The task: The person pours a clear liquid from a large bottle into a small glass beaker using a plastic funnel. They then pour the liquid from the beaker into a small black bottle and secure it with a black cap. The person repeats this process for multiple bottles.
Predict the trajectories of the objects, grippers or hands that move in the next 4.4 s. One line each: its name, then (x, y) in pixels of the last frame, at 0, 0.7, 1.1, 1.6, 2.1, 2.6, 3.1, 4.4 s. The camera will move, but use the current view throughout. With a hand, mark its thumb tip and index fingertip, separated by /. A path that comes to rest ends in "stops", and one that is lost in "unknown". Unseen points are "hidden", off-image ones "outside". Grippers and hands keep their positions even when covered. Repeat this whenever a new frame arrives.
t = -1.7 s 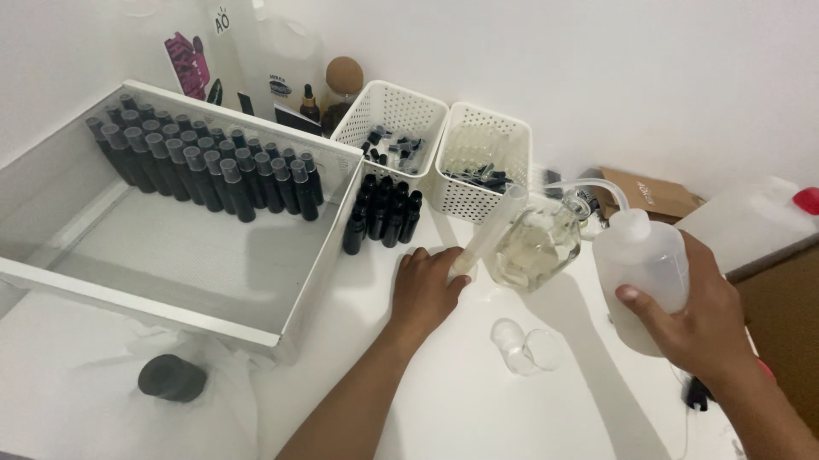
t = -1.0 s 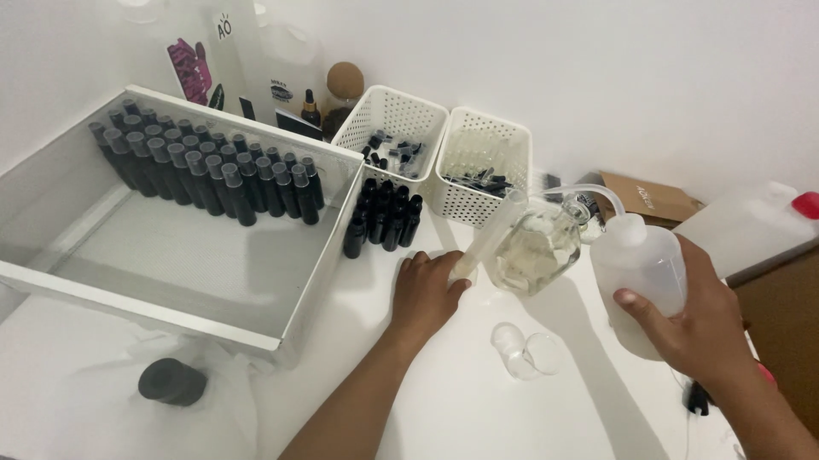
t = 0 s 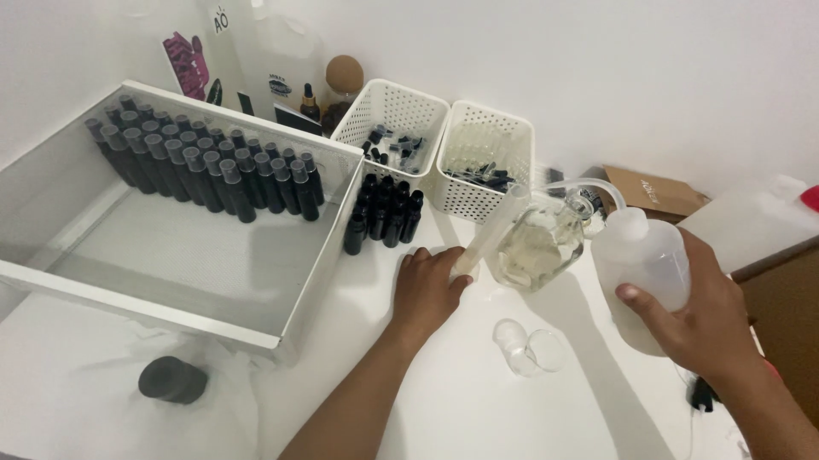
translucent squeeze wash bottle: (642, 277) (633, 281) (670, 271) (622, 261) (618, 253) stops
clear plastic graduated cylinder: (491, 231) (492, 232) (497, 229) (497, 229) (497, 229) (497, 229) (528, 229) (534, 259)
small glass beaker: (537, 353) (537, 353) (537, 353) (537, 353) (543, 350) (482, 263) (458, 247) (483, 274)
left hand: (467, 279)/(462, 257) (468, 279)/(464, 254) (474, 276)/(455, 236) (458, 259)/(457, 259) (453, 263)/(441, 299) (491, 282)/(472, 240) (476, 262)/(449, 225) (501, 292)/(482, 249)
right hand: (629, 292)/(666, 230) (618, 297)/(654, 236) (655, 276)/(708, 246) (599, 266)/(657, 241) (537, 373)/(539, 327) (517, 240)/(548, 201) (537, 214)/(532, 203) (543, 271)/(540, 272)

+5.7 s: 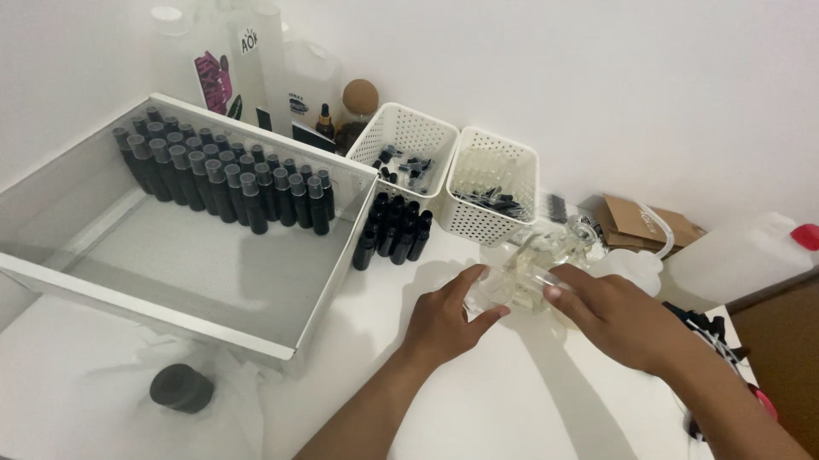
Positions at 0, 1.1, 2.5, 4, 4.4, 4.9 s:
clear plastic graduated cylinder: (540, 277) (546, 272) (535, 260) (511, 229) (508, 240) (508, 240)
small glass beaker: (488, 293) (486, 290) (481, 281) (453, 277) (458, 284) (512, 329)
left hand: (504, 312)/(485, 270) (502, 308)/(481, 269) (498, 299)/(476, 262) (477, 285)/(450, 253) (478, 296)/(457, 268) (498, 347)/(502, 280)
right hand: (552, 285)/(545, 291) (555, 281)/(551, 288) (537, 266)/(549, 284) (510, 228)/(540, 195) (568, 277)/(570, 270) (502, 345)/(509, 306)

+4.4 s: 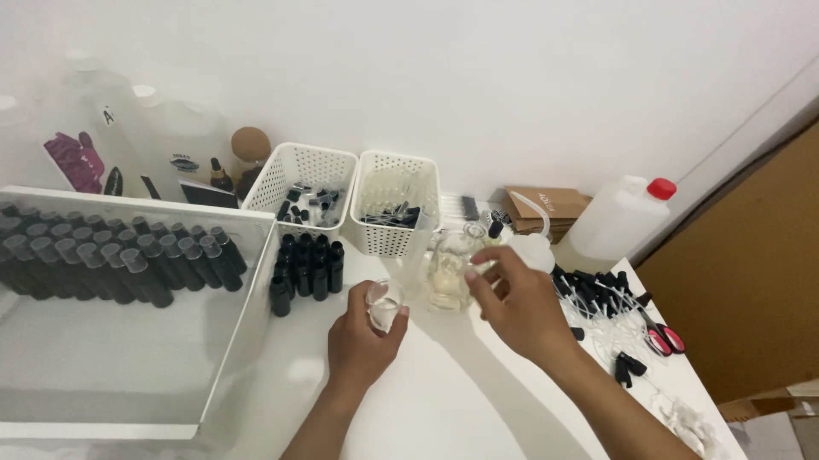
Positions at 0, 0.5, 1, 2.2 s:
small glass beaker: (383, 305) (440, 336) (449, 328) (449, 322)
small black bottle: (279, 296) (279, 296) hidden (314, 339)
left hand: (403, 313)/(379, 291) (433, 356)/(422, 292) (298, 293)/(281, 269) (326, 339)/(314, 323)
right hand: (471, 276)/(474, 269) (431, 355)/(432, 316) (436, 341)/(445, 309) (440, 336)/(446, 303)

